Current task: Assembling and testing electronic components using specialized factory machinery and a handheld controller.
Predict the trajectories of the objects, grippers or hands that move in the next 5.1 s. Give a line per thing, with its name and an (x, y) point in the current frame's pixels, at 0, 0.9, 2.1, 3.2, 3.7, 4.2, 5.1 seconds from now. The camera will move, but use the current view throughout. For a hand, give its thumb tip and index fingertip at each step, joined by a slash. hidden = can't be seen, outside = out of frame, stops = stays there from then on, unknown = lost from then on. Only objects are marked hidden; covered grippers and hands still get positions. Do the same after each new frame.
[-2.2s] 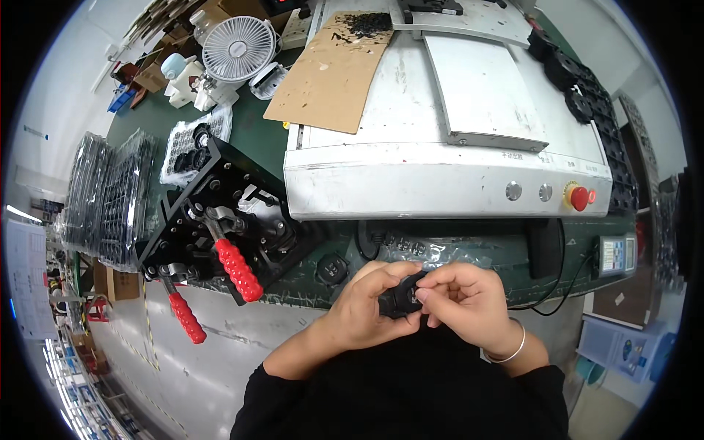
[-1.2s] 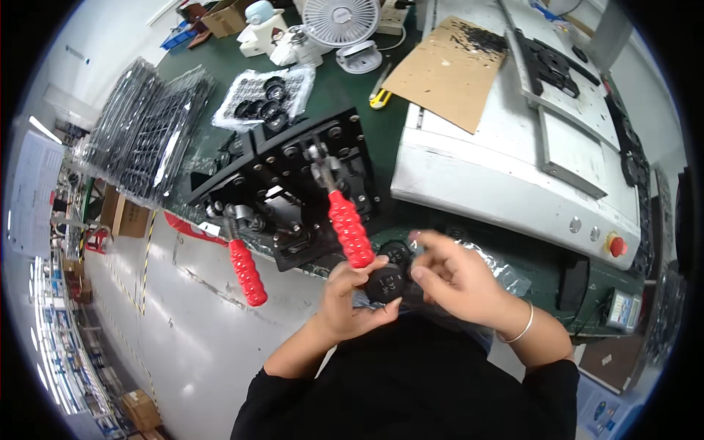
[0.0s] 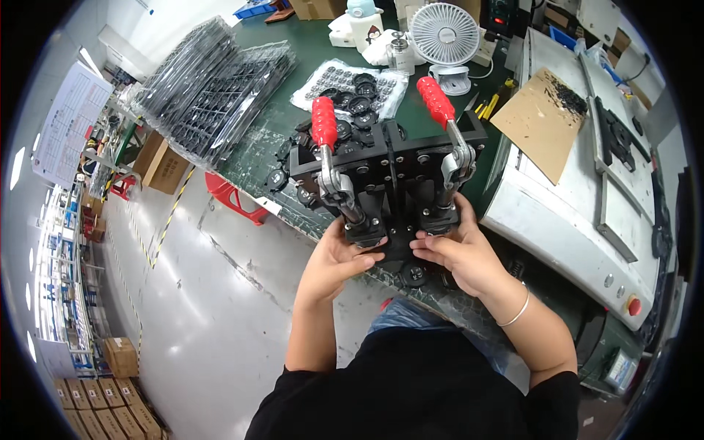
red toggle clamp handle: (323, 122) (323, 122) (323, 122) (343, 249) (347, 262) stops
red toggle clamp handle: (436, 100) (436, 100) (436, 100) (449, 226) (461, 244) stops
round black plastic housing: (415, 274) (415, 274) (364, 248) hidden hidden hidden hidden
round black plastic housing: (449, 279) (449, 279) (435, 234) hidden hidden hidden hidden
round black plastic housing: (366, 241) (310, 253) hidden hidden hidden hidden hidden
round black plastic housing: (438, 231) (321, 245) hidden hidden hidden hidden hidden
round black plastic housing: (618, 137) (618, 137) (618, 137) (618, 137) (618, 137) (613, 146) (592, 108)
round black plastic housing: hidden hidden hidden hidden (679, 241) (663, 239) (626, 137)
left hand: (371, 258)/(363, 219) (311, 246)/(308, 223) (371, 257)/(365, 239) (399, 349)/(395, 327) outside/(492, 425) (619, 145)/(608, 114) (595, 112)/(571, 75)
right hand: (431, 237)/(443, 203) (408, 316)/(398, 271) (433, 251)/(429, 224) (443, 304)/(437, 285) (663, 236)/(677, 227) (652, 241)/(665, 233) (623, 148)/(626, 126)

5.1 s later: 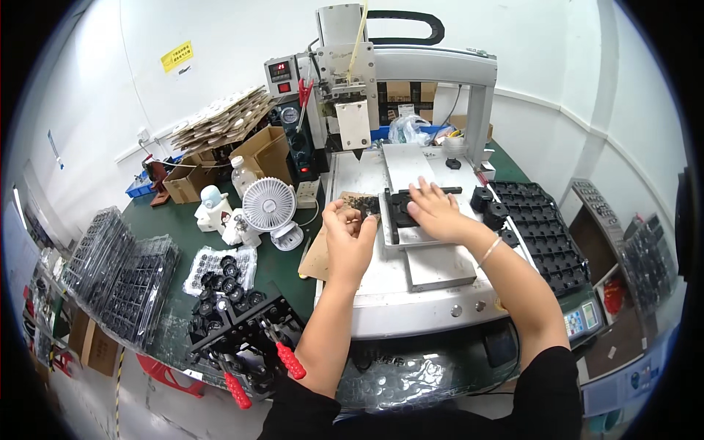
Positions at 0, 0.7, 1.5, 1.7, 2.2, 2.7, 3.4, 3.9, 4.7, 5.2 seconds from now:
round black plastic housing: (364, 216) (370, 246) (370, 377) (367, 383) (413, 377) (408, 383) (394, 385) (393, 385) (384, 383) (328, 387)
clear plastic sticker sheet: (407, 372) (407, 372) (427, 367) (432, 371) stops
left hand: (367, 217)/(341, 202) (366, 253)/(342, 229) (371, 388)/(361, 358) (373, 392)/(365, 363) (406, 385)/(411, 367) (414, 392)/(404, 364) (407, 402)/(387, 372) (405, 397)/(394, 376) (396, 397)/(380, 373) (335, 393)/(325, 384)
right hand: (415, 214)/(417, 191) (498, 339)/(501, 316) (413, 391)/(409, 370) (438, 399)/(425, 384) (416, 406)/(415, 393) (441, 415)/(439, 407) (405, 389)/(407, 385) (403, 388)/(406, 383) (394, 394)/(386, 383) unknown

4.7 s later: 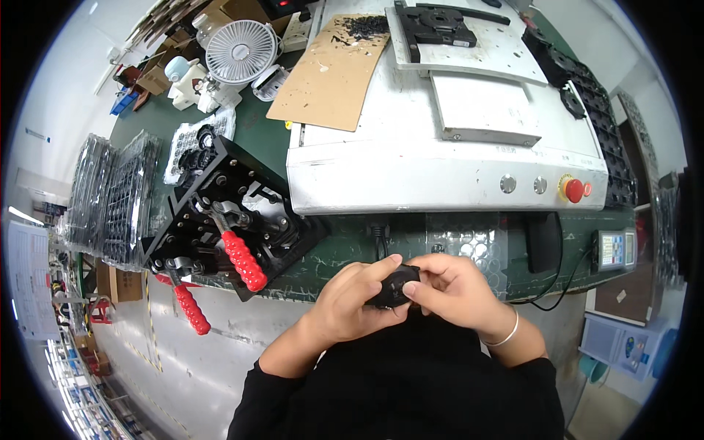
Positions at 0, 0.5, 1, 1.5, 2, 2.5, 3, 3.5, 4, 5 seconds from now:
round black plastic housing: (394, 286) (321, 277) hidden hidden hidden hidden hidden hidden hidden (322, 269)
round black plastic housing: (438, 22) (438, 22) (438, 22) (442, 35) (440, 37) (352, 82) (351, 94) (354, 91) (352, 99) (430, 270)
round black plastic housing: (572, 102) (572, 102) (572, 102) (561, 102) (565, 76) (428, 25) (430, 29) (433, 23) (437, 14) (437, 14)
left hand: (409, 303)/(388, 277) (335, 282)/(320, 270) (431, 214)/(422, 185) (448, 31)/(414, 8) (434, 22)/outside (379, 98)/(315, 55) (383, 113)/(316, 77) (383, 112)/(314, 71) (383, 119)/(312, 77) (431, 283)/(422, 245)

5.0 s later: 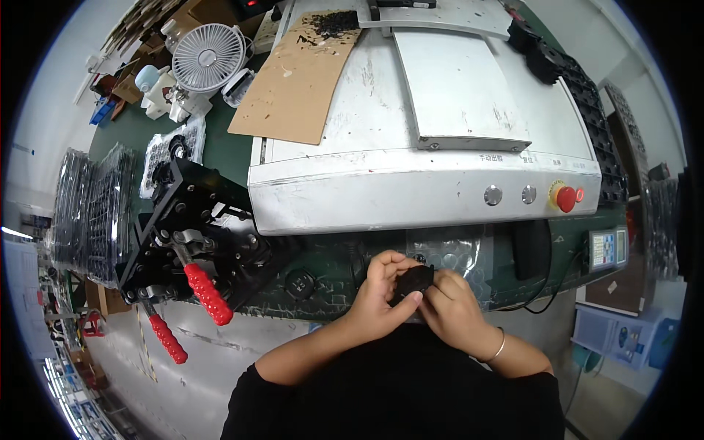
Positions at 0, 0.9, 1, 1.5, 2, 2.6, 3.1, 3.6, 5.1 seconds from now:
round black plastic housing: (412, 282) (408, 284) (394, 287) (391, 288) (388, 289) (390, 296) (399, 284) (282, 310) (266, 300)
left hand: (414, 294)/(403, 256) (415, 301)/(401, 260) (405, 295)/(373, 245) (376, 259)/(355, 217) (399, 293)/(384, 251) (411, 312)/(386, 271) (400, 309)/(388, 289) (294, 313)/(257, 302) (238, 275)/(203, 260)
right hand: (420, 303)/(424, 289) (449, 300)/(449, 291) (429, 295)/(428, 282) (426, 284)/(421, 270) (422, 290)/(417, 276) (412, 299)/(414, 290) (405, 293)/(409, 283) (279, 290)/(249, 264) (253, 240)/(245, 223)

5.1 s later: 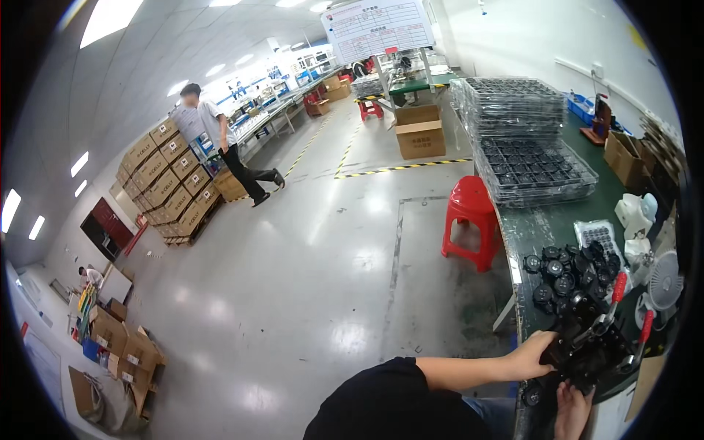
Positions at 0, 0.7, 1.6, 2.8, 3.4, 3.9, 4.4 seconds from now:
red toggle clamp handle: (619, 287) (619, 287) (619, 287) (619, 287) (619, 287) (608, 376) (593, 388)
round black plastic housing: hidden (536, 359) (522, 405) hidden hidden hidden hidden
round black plastic housing: hidden (548, 419) (538, 408) hidden hidden hidden hidden
round black plastic housing: (532, 394) (532, 394) hidden (524, 408) (533, 349) hidden hidden
left hand: (547, 367)/(559, 332) (539, 378)/(552, 356) (501, 405)/(528, 392) (509, 417)/(528, 407) (532, 350)/(541, 344) (545, 395)/(567, 417) outside
right hand: (577, 383)/(584, 371) (536, 429)/(560, 406) (518, 420)/(550, 394) (557, 402)/(573, 383) (623, 387)/(643, 373) (584, 417)/(579, 417) unknown

